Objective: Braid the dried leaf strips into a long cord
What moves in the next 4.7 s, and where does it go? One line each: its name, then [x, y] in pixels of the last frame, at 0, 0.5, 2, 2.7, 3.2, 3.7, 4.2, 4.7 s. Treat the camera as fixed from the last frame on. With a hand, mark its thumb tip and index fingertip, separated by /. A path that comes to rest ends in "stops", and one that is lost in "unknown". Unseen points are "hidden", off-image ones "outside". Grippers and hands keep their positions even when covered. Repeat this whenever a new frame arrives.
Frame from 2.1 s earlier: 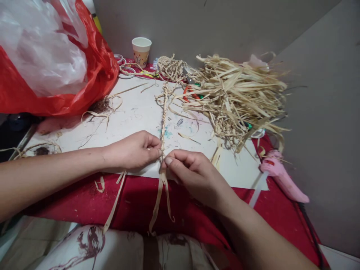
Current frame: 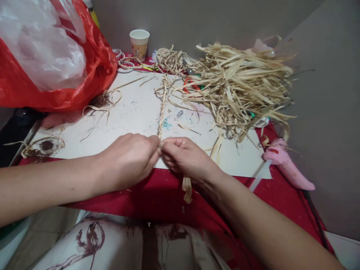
braided leaf cord: [161, 120] [161, 123] [161, 120] [161, 118] [163, 113] stops
single dried leaf strip: hidden hidden hidden hidden hidden [216, 9] outside [104, 148]
left hand: [158, 151]/[151, 156] [152, 162]/[151, 161] [144, 146]/[135, 153] [218, 56]/[219, 62] [217, 38]/[219, 49] outside outside [154, 115]/[147, 122]
right hand: [160, 148]/[168, 158] [157, 145]/[163, 157] [156, 143]/[159, 154] [159, 147]/[157, 153] [160, 145]/[155, 152] [161, 146]/[156, 152] [161, 144]/[158, 152] [159, 140]/[161, 153]

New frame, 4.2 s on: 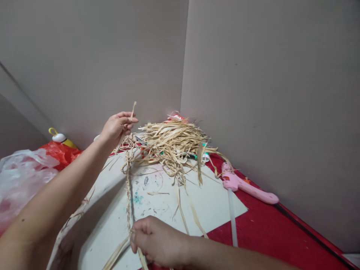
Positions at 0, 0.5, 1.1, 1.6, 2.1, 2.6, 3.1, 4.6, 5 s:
braided leaf cord: [129, 199] [126, 206] [122, 211] [124, 208] [124, 207] [125, 208] [125, 207] [127, 206] [127, 205]
single dried leaf strip: [129, 120] outside outside outside outside outside outside outside outside
left hand: [133, 120]/[133, 114] [109, 225]/[107, 232] [123, 258]/outside [129, 253]/[125, 249] [130, 251]/[126, 245] [131, 251]/[126, 251] [131, 243]/[130, 247] [133, 234]/[134, 252] [133, 234]/[135, 254]
right hand: [136, 237]/[134, 251] [127, 239]/[135, 254] [127, 244]/[136, 256] [128, 242]/[136, 255] [128, 242]/[137, 253] [130, 239]/[137, 256] [129, 239]/[137, 254] [133, 242]/[139, 258] [133, 238]/[140, 257]

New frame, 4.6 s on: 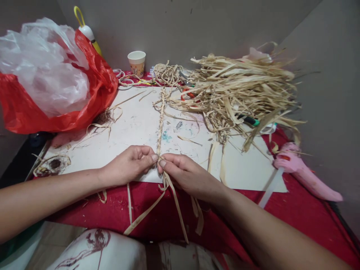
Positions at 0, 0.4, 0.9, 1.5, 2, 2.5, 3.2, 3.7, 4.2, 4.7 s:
braided leaf cord: [160, 131] [161, 130] [160, 131] [160, 133] [166, 138] [169, 140] [162, 139] stops
left hand: [163, 155]/[158, 168] [164, 155]/[159, 170] [164, 158]/[159, 164] [160, 163]/[157, 166] [169, 163]/[166, 166] [170, 164]/[167, 166] [162, 161]/[159, 161] [163, 158]/[160, 161] [160, 160]/[157, 162] [158, 163]/[161, 166]
right hand: [159, 161]/[160, 174] [160, 159]/[162, 173] [160, 161]/[163, 175] [165, 165]/[170, 178] [162, 175]/[170, 190] [157, 186]/[160, 189] [156, 174]/[159, 172] [157, 162]/[166, 174] [156, 163]/[165, 174] [161, 165]/[165, 178]

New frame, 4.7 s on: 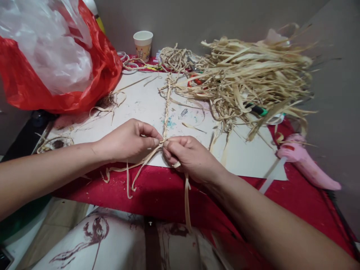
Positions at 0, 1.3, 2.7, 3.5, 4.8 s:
braided leaf cord: [166, 117] [170, 120] [165, 120] [178, 123] [170, 121]
left hand: [163, 144]/[165, 148] [166, 162]/[173, 156] [167, 148]/[157, 156] [178, 150]/[167, 158] [168, 151]/[161, 162]
right hand: [164, 147]/[168, 159] [162, 145]/[175, 162] [167, 151]/[176, 162] [172, 160]/[177, 175] [164, 146]/[172, 164]

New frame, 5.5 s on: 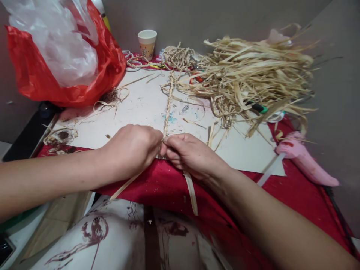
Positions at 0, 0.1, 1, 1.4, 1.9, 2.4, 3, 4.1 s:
left hand: [157, 147]/[151, 152] [158, 149]/[153, 154] [142, 195]/[154, 190] [164, 139]/[163, 148] [163, 140]/[159, 153] [164, 143]/[158, 153] [170, 147]/[171, 156] [155, 145]/[153, 152]
right hand: [163, 144]/[168, 154] [162, 143]/[176, 153] [161, 142]/[162, 150] [160, 138]/[163, 149] [162, 143]/[165, 155] [169, 148]/[179, 161] [157, 173]/[170, 184] [164, 146]/[166, 157]

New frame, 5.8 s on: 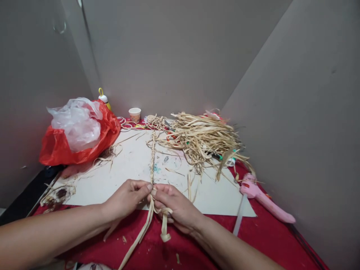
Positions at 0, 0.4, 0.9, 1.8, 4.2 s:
braided leaf cord: [152, 165] [155, 164] [157, 162] [147, 127] [189, 49]
left hand: [156, 184]/[156, 204] [157, 184]/[165, 185] [158, 183]/[165, 179] [124, 120]/[123, 127] [118, 125]/[118, 124]
right hand: [150, 186]/[151, 199] [153, 187]/[152, 196] [155, 186]/[160, 193] [182, 131]/[177, 130] outside

